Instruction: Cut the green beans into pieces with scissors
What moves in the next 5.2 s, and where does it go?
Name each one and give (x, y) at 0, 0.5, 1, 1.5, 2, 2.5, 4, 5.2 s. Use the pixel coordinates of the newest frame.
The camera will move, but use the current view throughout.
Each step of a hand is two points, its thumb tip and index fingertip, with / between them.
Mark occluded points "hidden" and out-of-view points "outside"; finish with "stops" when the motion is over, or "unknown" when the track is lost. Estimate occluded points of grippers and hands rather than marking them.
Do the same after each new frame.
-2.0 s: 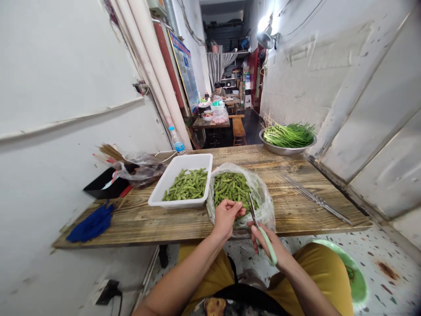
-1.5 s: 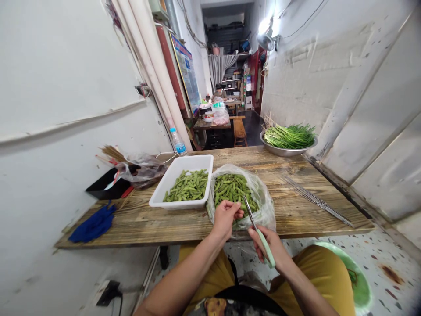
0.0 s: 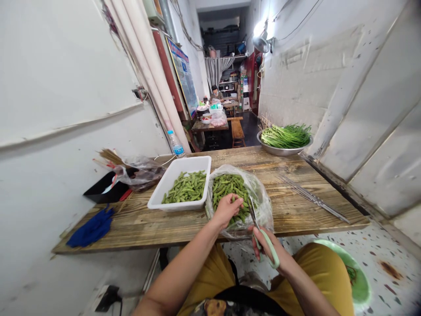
green bean pod: hidden hidden hidden hidden (232, 201) (241, 204) hidden hidden
green bean pod: hidden hidden hidden hidden hidden hidden (229, 198) (240, 207)
right hand: (253, 228)/(254, 240) (253, 225)/(248, 233) (252, 228)/(250, 233) (254, 230)/(251, 234) (250, 233)/(247, 234) (248, 230)/(248, 234) (253, 228)/(252, 238) (249, 228)/(250, 234)

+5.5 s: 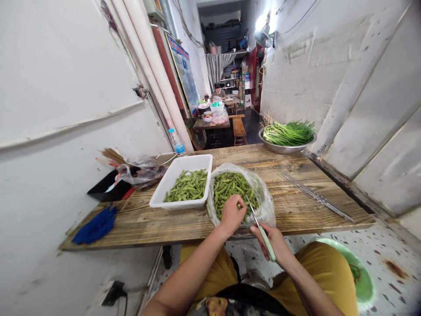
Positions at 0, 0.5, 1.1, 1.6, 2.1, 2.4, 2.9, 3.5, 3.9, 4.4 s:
scissors with mint green handles: (260, 228) (258, 230) (259, 230) (257, 230) (272, 225) (272, 230) (264, 228) (260, 229) (258, 229) (262, 230)
green bean pod: (241, 206) (240, 201) (238, 202) (229, 199) hidden hidden hidden hidden hidden hidden
green bean pod: hidden hidden hidden hidden hidden (248, 194) (248, 206) (246, 208) (245, 206) hidden
left hand: (245, 207)/(244, 207) (238, 191)/(245, 198) (244, 199)/(243, 201) (232, 194)/(234, 197) (239, 187)/(239, 189) (252, 195)/(252, 195) (248, 204)/(251, 205) (248, 203)/(243, 204) (248, 203)/(240, 205) (238, 189)/(240, 190)
right hand: (251, 228)/(251, 232) (250, 228)/(248, 231) (250, 227)/(247, 228) (247, 228)/(248, 233) (267, 221)/(260, 223) (266, 226)/(260, 227) (256, 225)/(253, 227) (254, 226)/(252, 231) (252, 226)/(251, 236) (257, 227)/(253, 232)

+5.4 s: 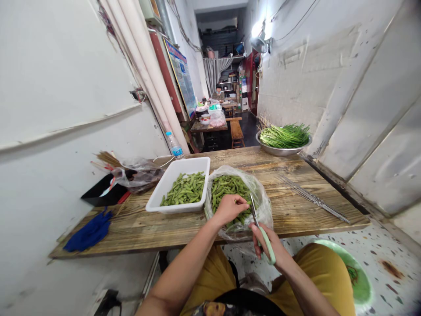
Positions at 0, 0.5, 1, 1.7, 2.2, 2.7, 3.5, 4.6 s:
green bean pod: (248, 205) (241, 198) (238, 200) (209, 185) hidden hidden hidden hidden
left hand: (249, 206)/(248, 206) (245, 198)/(240, 200) (243, 196)/(236, 202) (212, 182)/(210, 186) (199, 185)/(200, 180) (192, 186)/(193, 178) (191, 195)/(192, 197) (239, 201)/(241, 210)
right hand: (251, 226)/(252, 235) (248, 228)/(247, 229) (250, 223)/(250, 234) (248, 224)/(248, 228) (254, 227)/(254, 233) (252, 229)/(252, 230) (258, 232)/(257, 231) (248, 228)/(244, 221)

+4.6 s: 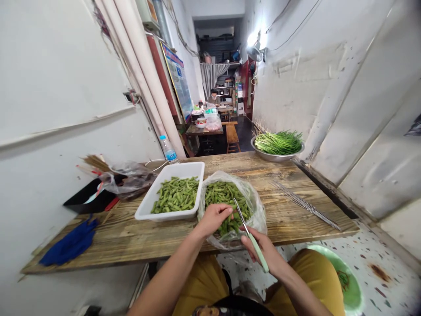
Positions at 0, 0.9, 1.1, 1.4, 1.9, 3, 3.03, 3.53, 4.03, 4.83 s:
green bean pod: hidden hidden hidden hidden (215, 186) (227, 203) (227, 203) (227, 205) (232, 211) (190, 193)
left hand: (233, 209)/(234, 218) (226, 205)/(222, 208) (227, 207)/(223, 211) (227, 210)/(223, 214) (215, 190)/(218, 187) (233, 206)/(234, 205) (234, 207)/(235, 206) (232, 203)/(229, 204) (234, 203)/(226, 209) (194, 189)/(192, 191)
right hand: (241, 237)/(238, 229) (241, 235)/(237, 237) (239, 235)/(235, 238) (237, 239)/(237, 242) (244, 239)/(243, 240) (241, 234)/(238, 231) (241, 234)/(238, 231) (242, 234)/(239, 233) (241, 234)/(238, 232) (241, 237)/(239, 237)

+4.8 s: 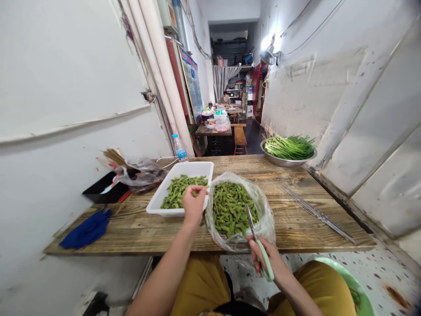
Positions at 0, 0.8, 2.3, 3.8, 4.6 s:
green bean pod: hidden (234, 201) (240, 217) hidden hidden
left hand: (205, 187)/(203, 189) (235, 200)/(234, 199) (243, 217)/(242, 212) (222, 196)/(222, 197) (237, 203)/(241, 201)
right hand: (250, 239)/(247, 239) (249, 240)/(244, 239) (249, 242)/(245, 236) (254, 248)/(251, 244) (247, 241)/(246, 232)

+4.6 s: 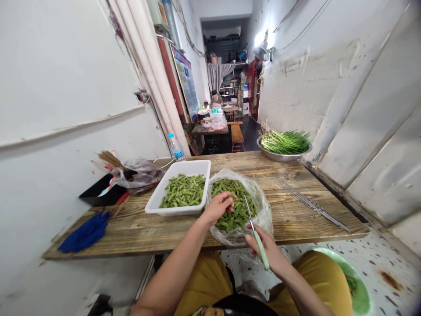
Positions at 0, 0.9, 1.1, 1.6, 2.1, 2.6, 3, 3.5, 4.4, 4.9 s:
scissors with mint green handles: (255, 232) (254, 232) (254, 233) (253, 235) (266, 201) (299, 168) (306, 172) (299, 188) (248, 227) (268, 227)
green bean pod: (234, 198) (235, 209) (235, 210) (237, 210) (230, 208) (226, 205) (226, 207) (224, 207) (229, 209) (189, 188)
left hand: (235, 199)/(239, 198) (237, 211)/(240, 213) (238, 211)/(240, 214) (242, 208)/(239, 207) (232, 205)/(227, 207) (227, 201)/(230, 203) (226, 202)/(229, 208) (226, 202)/(228, 204) (232, 209)/(235, 214) (195, 188)/(194, 184)
right hand: (245, 235)/(244, 227) (247, 236)/(243, 223) (247, 238)/(244, 224) (246, 237)/(245, 224) (257, 205)/(256, 200) (286, 172)/(287, 164) (294, 176)/(293, 169) (287, 190)/(287, 180) (242, 233)/(242, 229) (260, 227)/(260, 219)

